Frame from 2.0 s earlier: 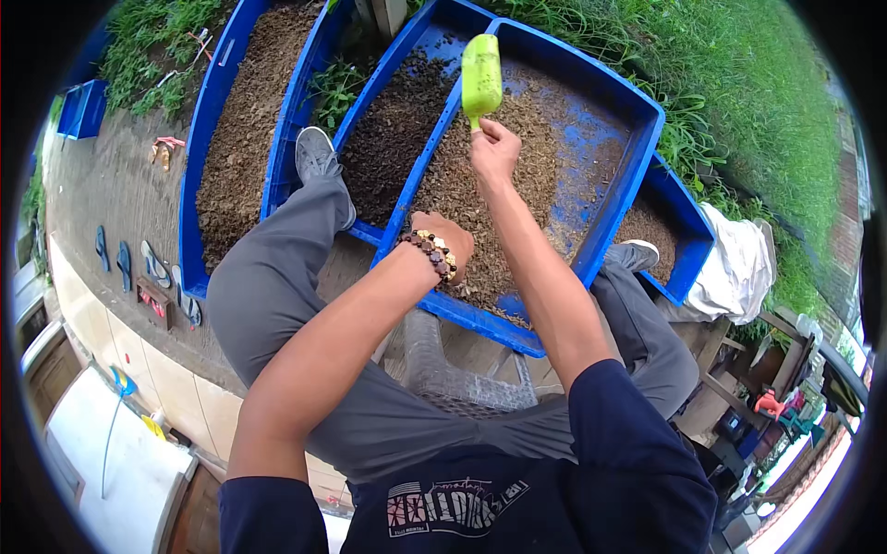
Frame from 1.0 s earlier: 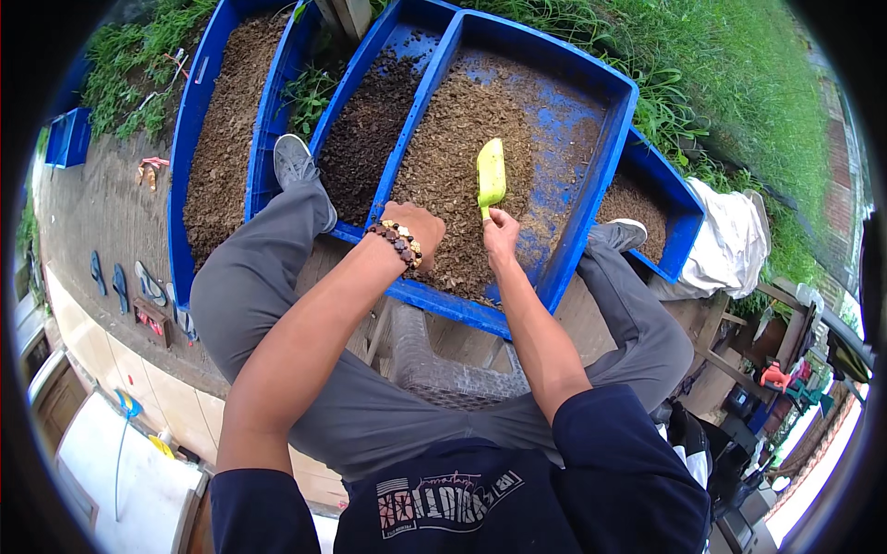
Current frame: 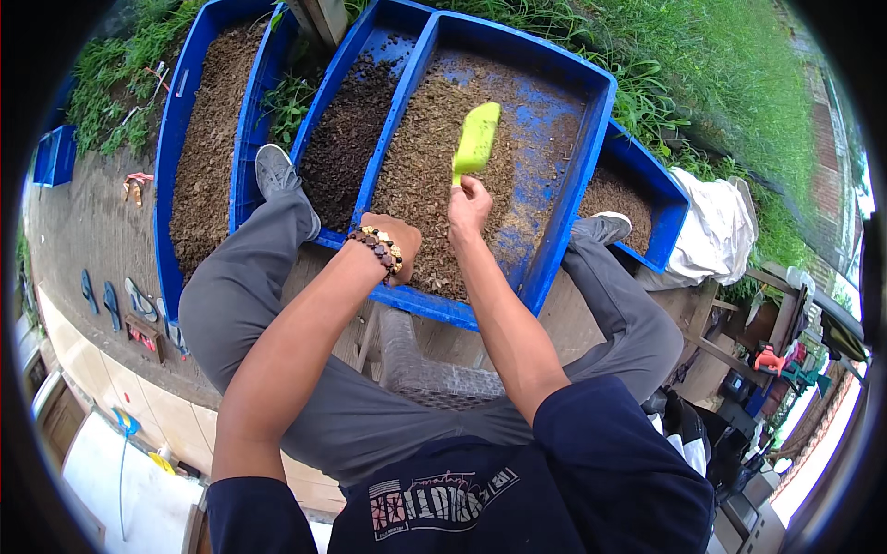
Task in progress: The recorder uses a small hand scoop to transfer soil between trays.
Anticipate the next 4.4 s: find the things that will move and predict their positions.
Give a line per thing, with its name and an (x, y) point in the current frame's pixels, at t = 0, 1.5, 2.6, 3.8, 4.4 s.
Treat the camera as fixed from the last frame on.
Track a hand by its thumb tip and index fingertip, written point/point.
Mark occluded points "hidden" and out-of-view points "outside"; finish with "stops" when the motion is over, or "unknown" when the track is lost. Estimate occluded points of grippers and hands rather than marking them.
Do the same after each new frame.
lime green plastic hand scoop: (475, 141) (461, 173) (503, 157) (506, 221) (473, 185)
left hand: (389, 284)/(391, 255) (400, 269)/(402, 249) (393, 280)/(400, 263) (384, 251)/(388, 230) (365, 202)/(365, 185)
right hand: (455, 183)/(456, 177) (435, 211)/(437, 204) (491, 202)/(491, 194) (480, 248)/(481, 241) (462, 229)/(459, 220)

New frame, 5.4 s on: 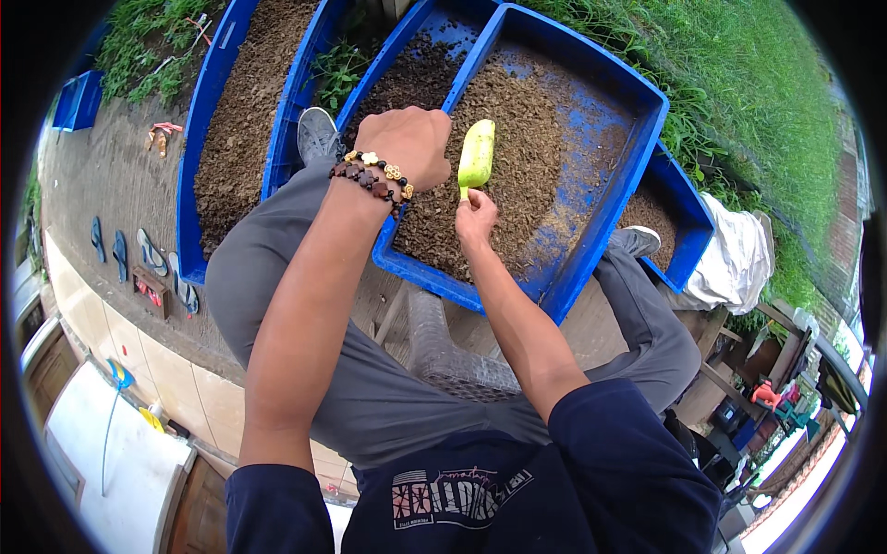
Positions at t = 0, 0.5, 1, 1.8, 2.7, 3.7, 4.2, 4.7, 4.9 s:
lime green plastic hand scoop: (475, 157) (456, 163) (451, 122) (486, 187) (464, 171) (488, 175) (467, 161) stops
left hand: (421, 153)/(426, 145) (422, 154)/(426, 146) (438, 108)/(445, 92) (431, 74)/(431, 49) (439, 80)/(436, 57) (441, 77)/(436, 56) (442, 80)/(439, 60) (445, 83)/(441, 62) (449, 84)/(444, 63)
right hand: (463, 200)/(463, 192) (450, 199)/(443, 191) (444, 167)/(442, 162) (516, 204)/(523, 213) (498, 178)/(502, 182) (516, 189)/(523, 195) (495, 174)/(504, 181) stops

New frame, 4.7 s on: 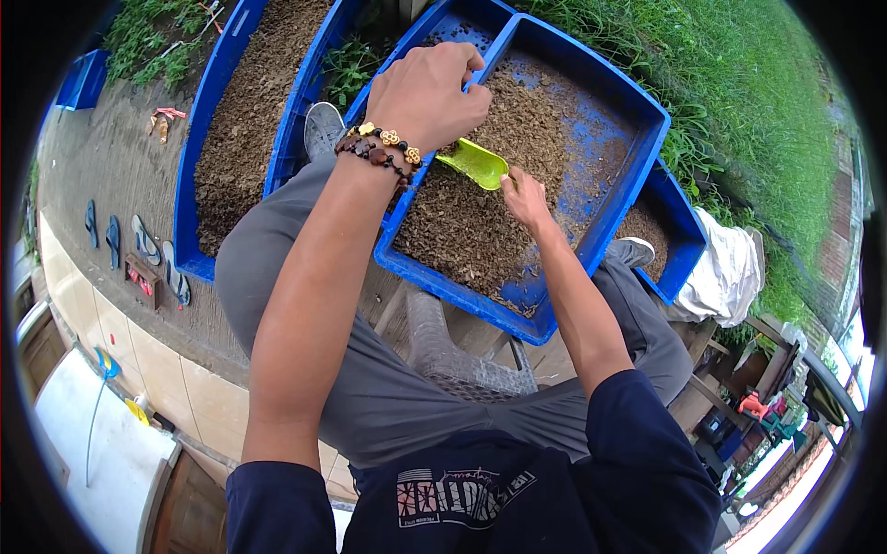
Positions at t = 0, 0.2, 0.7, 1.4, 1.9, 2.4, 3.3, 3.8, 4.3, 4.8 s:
lime green plastic hand scoop: (475, 163) (478, 166) (473, 141) (510, 177) (495, 159) (489, 154) (486, 142) (500, 160) (482, 163) (478, 165)
left hand: (471, 87)/(467, 67) (474, 89)/(469, 68) (466, 86)/(464, 64) outside outside outside outside outside outside outside/(451, 1)
right hand: (505, 177)/(510, 180) (506, 180)/(511, 183) (498, 147)/(505, 156) (523, 203)/(541, 171) (507, 182)/(522, 149) (500, 178)/(512, 146) (503, 166)/(510, 130) (513, 182)/(529, 149) (491, 187)/(510, 155) (489, 189)/(503, 157)

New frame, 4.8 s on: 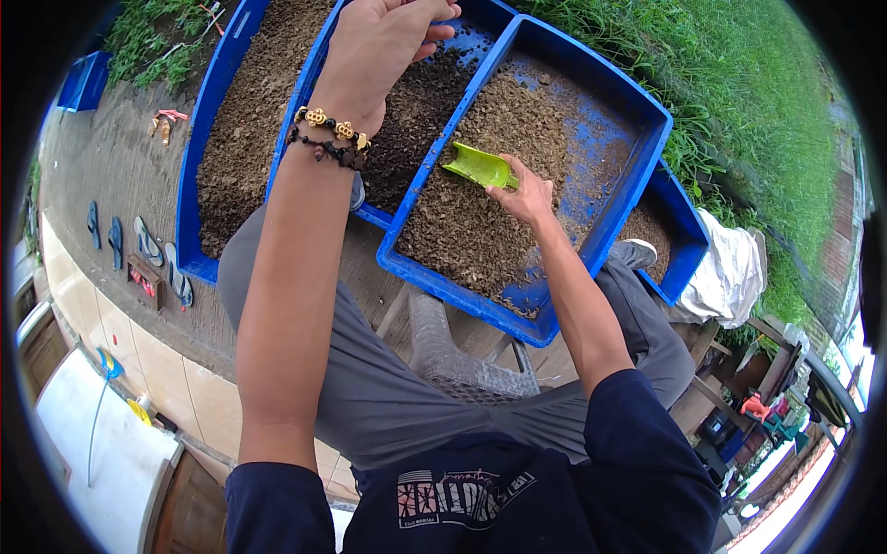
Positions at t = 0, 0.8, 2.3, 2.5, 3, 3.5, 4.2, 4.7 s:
left hand: outside/(450, 3) (452, 4)/(459, 8) (457, 3)/(463, 8) (454, 6)/(459, 9) (452, 5)/(456, 9) (469, 8)/(472, 10) (469, 19)/(470, 15) (467, 20)/(469, 15)

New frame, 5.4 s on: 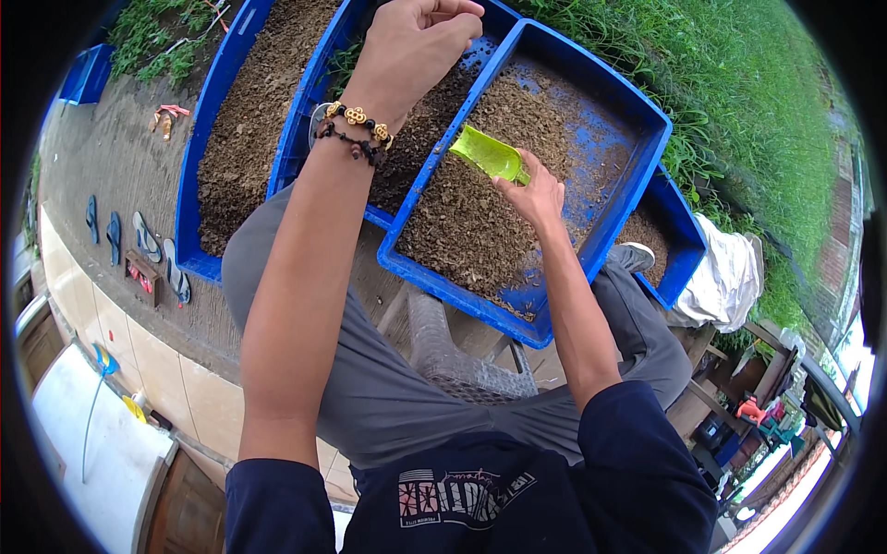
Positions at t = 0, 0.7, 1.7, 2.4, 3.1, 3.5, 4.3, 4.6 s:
lime green plastic hand scoop: (489, 155) (489, 203) (460, 206) (466, 169) (485, 241) (464, 227) (459, 218) (452, 176)
left hand: (473, 22)/(475, 19) (459, 1)/(468, 4) (465, 9)/(473, 11) stops
right hand: (495, 183)/(521, 152) (498, 229)/(518, 195) (468, 233)/(483, 198) (473, 203)/(501, 170) (487, 268)/(512, 238) (464, 253)/(490, 222) (461, 244)/(484, 212) (451, 210)/(483, 179)

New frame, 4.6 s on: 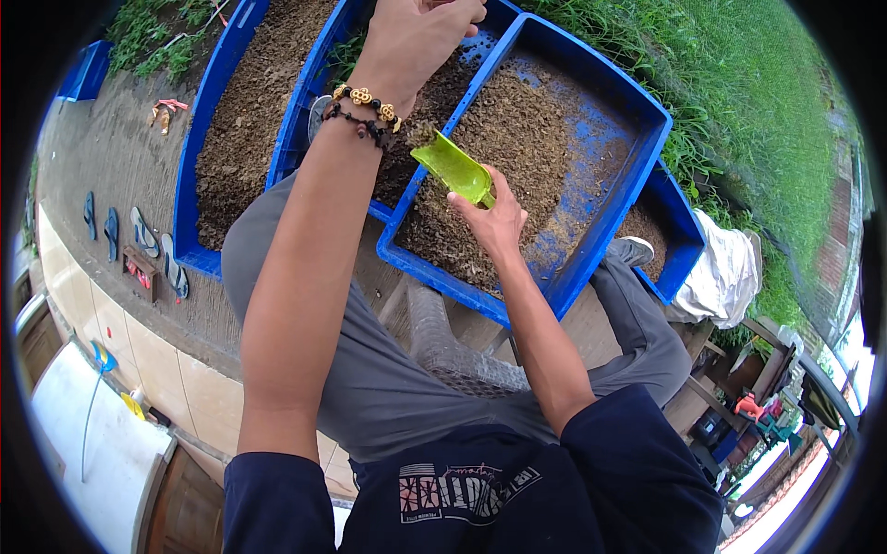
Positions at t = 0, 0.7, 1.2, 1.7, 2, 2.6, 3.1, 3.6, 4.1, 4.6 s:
lime green plastic hand scoop: (453, 169) (488, 241) (490, 247) (500, 253) (487, 235) (468, 201) (498, 225) (509, 249) (499, 235) (494, 221)
left hand: (475, 1)/(479, 3) outside outside outside/(477, 1) outside/(483, 2) outside/(476, 1) outside outside (466, 0)/(473, 4) (469, 1)/(477, 7)
right hand: (452, 202)/(484, 172) (492, 267)/(514, 243) (493, 276)/(509, 240) (501, 280)/(519, 247) (488, 263)/(505, 228) (472, 232)/(492, 196) (494, 252)/(521, 224) (505, 277)/(528, 245) (492, 263)/(517, 232) (489, 250)/(513, 217)

